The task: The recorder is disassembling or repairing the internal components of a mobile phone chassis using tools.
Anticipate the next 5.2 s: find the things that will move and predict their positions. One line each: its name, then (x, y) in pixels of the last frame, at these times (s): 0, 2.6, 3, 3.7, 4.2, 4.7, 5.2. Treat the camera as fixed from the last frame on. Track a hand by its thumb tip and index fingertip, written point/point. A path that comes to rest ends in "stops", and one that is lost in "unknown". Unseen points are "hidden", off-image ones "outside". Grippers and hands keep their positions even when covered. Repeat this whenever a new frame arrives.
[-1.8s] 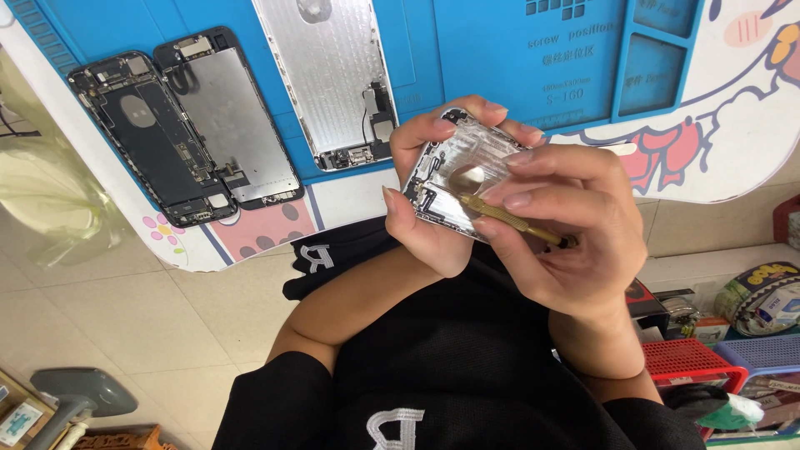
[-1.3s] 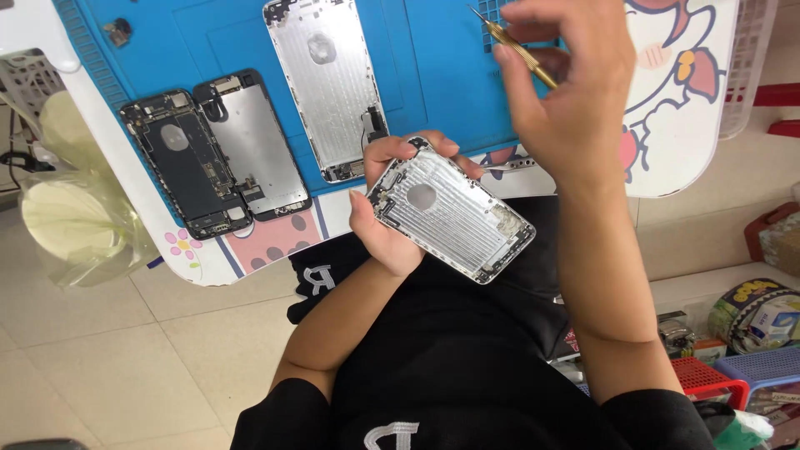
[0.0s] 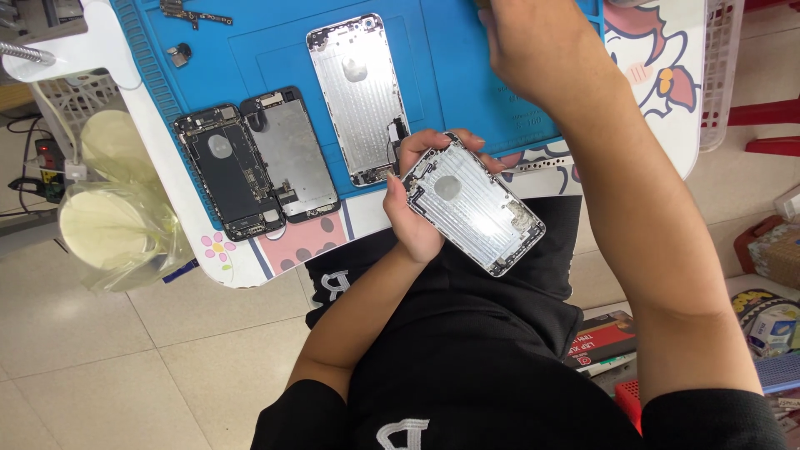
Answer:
silver phone back housing: (472, 205) (474, 185) (471, 184) (473, 193) (489, 198) stops
gold precision screwdriver: hidden hidden hidden (520, 180) (512, 166) stops
left hand: (387, 171)/(448, 153) (398, 137)/(461, 110) (391, 136)/(456, 107) (419, 111)/(500, 119) (449, 110)/(518, 124) (456, 112)/(520, 135) (454, 113)/(516, 135)

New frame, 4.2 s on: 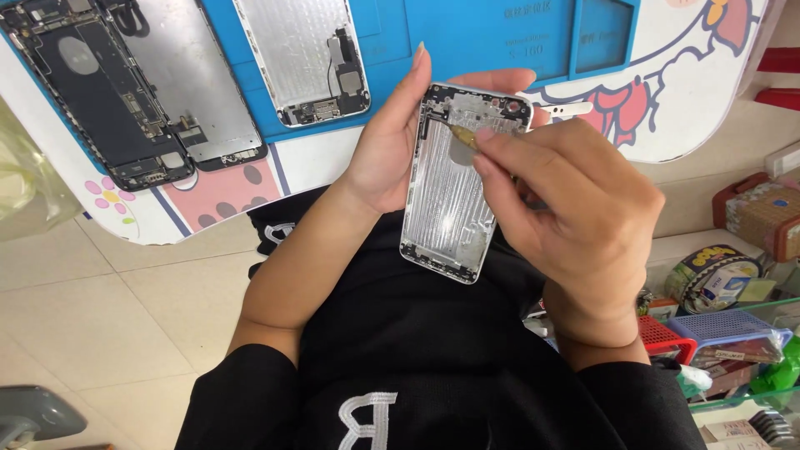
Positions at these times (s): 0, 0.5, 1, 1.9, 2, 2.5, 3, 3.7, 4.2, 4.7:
silver phone back housing: (460, 184) (458, 184) (456, 184) (443, 183) (443, 181) (449, 179) (449, 181) (453, 184) (447, 183) (442, 181)
gold precision screwdriver: (494, 153) (501, 146) (495, 142) (471, 128) (467, 124) (461, 120) (472, 117) (474, 122) (448, 127) (435, 119)
left hand: (414, 47)/(512, 79) (426, 51)/(513, 96) (422, 52)/(508, 95) (417, 54)/(496, 93) (416, 50)/(495, 87) (413, 53)/(489, 75) (413, 53)/(483, 80) (417, 59)/(477, 83) (408, 58)/(473, 76) (393, 55)/(464, 58)
right hand: (479, 156)/(483, 133) (490, 143)/(497, 129) (485, 139)/(492, 128) (459, 151)/(469, 124) (469, 147)/(472, 132) (453, 132)/(439, 85) (464, 126)/(460, 89) (462, 129)/(449, 89) (430, 137)/(419, 93) (425, 127)/(363, 78)

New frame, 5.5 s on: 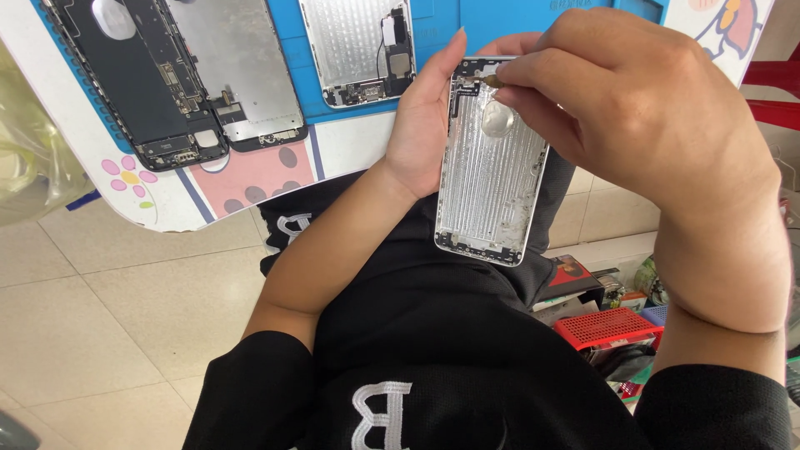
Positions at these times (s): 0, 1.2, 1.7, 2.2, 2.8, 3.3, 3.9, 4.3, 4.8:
gold precision screwdriver: (502, 84) (518, 89) (527, 83) (555, 83) (557, 82) (518, 83) hidden hidden hidden
left hand: (456, 33)/(528, 53) (457, 32)/(529, 47) (455, 36)/(520, 58) (462, 32)/(533, 46) (463, 35)/(530, 56) (457, 35)/(527, 51) (445, 39)/(506, 48) (437, 39)/(497, 55) (435, 42)/(509, 62)
right hand: (512, 91)/(523, 75) (507, 99)/(506, 65) (518, 81)/(505, 41) (545, 77)/(529, 26) (540, 79)/(529, 29) (532, 85)/(533, 58) (530, 94)/(513, 77) (509, 96)/(456, 58) (493, 91)/(431, 69)

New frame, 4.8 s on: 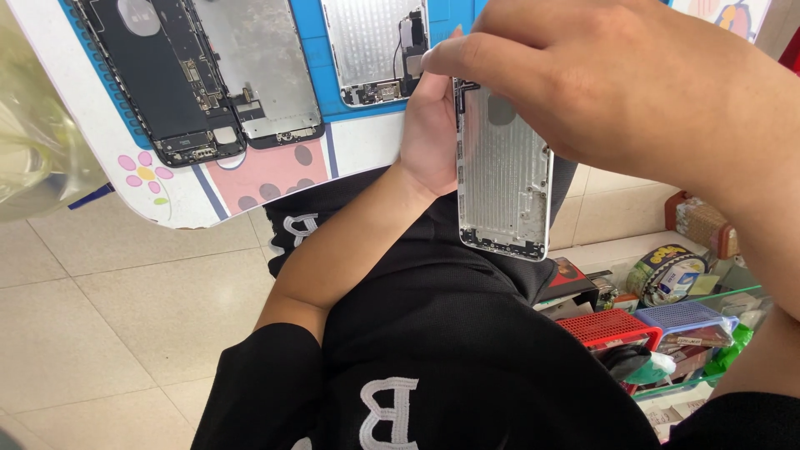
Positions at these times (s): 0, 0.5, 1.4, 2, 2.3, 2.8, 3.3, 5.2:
silver phone back housing: (504, 157) (506, 158) (511, 157) (510, 156) (512, 156) (513, 155) (510, 153) (519, 152)
gold precision screwdriver: hidden hidden hidden hidden (519, 77) (518, 74) hidden (638, 25)
left hand: (449, 39)/(522, 60) (450, 40)/(514, 54) (454, 39)/(524, 58) (454, 39)/(529, 48) (458, 36)/(526, 57) (458, 34)/(526, 52) (458, 35)/(529, 41) (465, 35)/(556, 49)
right hand: (513, 85)/(455, 62) (507, 102)/(457, 75) (532, 93)/(473, 73) (531, 86)/(474, 62) (536, 79)/(482, 59) (531, 83)/(479, 59) (532, 65)/(538, 48) (653, 42)/(652, 38)

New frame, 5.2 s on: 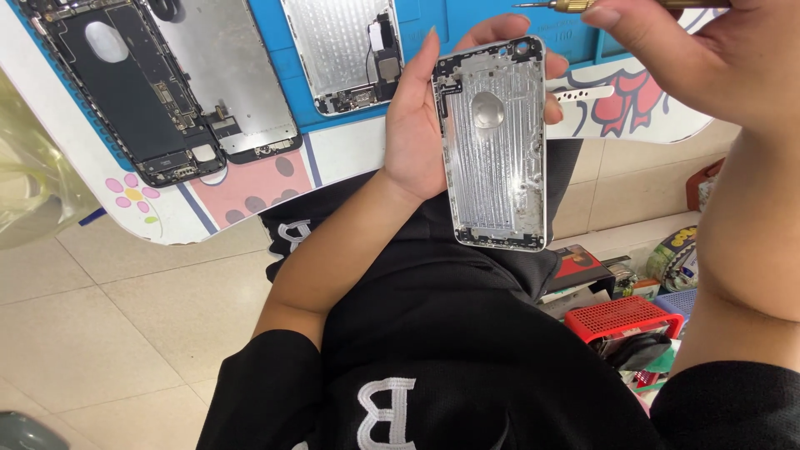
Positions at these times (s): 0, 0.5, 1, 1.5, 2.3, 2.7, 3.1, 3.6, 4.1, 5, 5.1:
silver phone back housing: (492, 145) (360, 192) (328, 196) (461, 256) (440, 209) (434, 189) (449, 160) (456, 159) stops
gold precision screwdriver: (606, 4) (592, 24) (579, 43) (566, 62) (566, 62) (571, 67) (582, 74) (507, 154) (471, 121) (457, 118) (458, 118)
left hand: (427, 30)/(520, 36) (269, 99)/(312, 115) (221, 132)/(260, 137) (385, 128)/(474, 181) (367, 88)/(443, 122) (354, 73)/(429, 99) (358, 54)/(462, 71) (367, 53)/(478, 65) (370, 44)/(481, 58) (375, 45)/(486, 59) (378, 45)/(488, 62)

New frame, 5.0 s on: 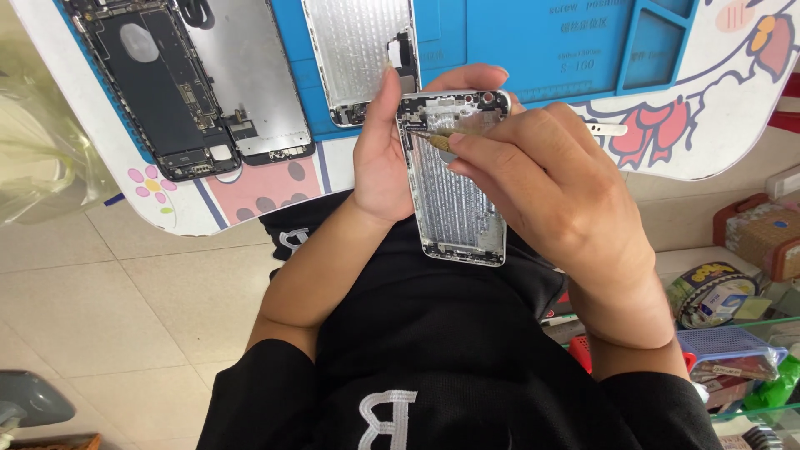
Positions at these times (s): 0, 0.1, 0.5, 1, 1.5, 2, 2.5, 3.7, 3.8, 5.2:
silver phone back housing: (455, 179) (456, 182) (455, 179) (456, 175) (455, 177) (449, 172) stops
gold precision screwdriver: (450, 146) (450, 146) (447, 142) (447, 136) (449, 137) (435, 135) (442, 128) (448, 128) (461, 126) hidden
left hand: (383, 67)/(488, 89) (386, 68)/(490, 92) (387, 62)/(486, 85) (386, 61)/(482, 84) (386, 60)/(481, 94) (378, 64)/(472, 87) (376, 59)/(474, 84) (373, 57)/(470, 80) stops
right hand: (457, 167)/(457, 139) (456, 171)/(455, 140) (457, 165)/(450, 135) (455, 160)/(450, 134) (459, 155)/(459, 128) (457, 155)/(423, 128) (456, 146)/(429, 125) (445, 140)/(435, 110) (452, 142)/(442, 106) unknown

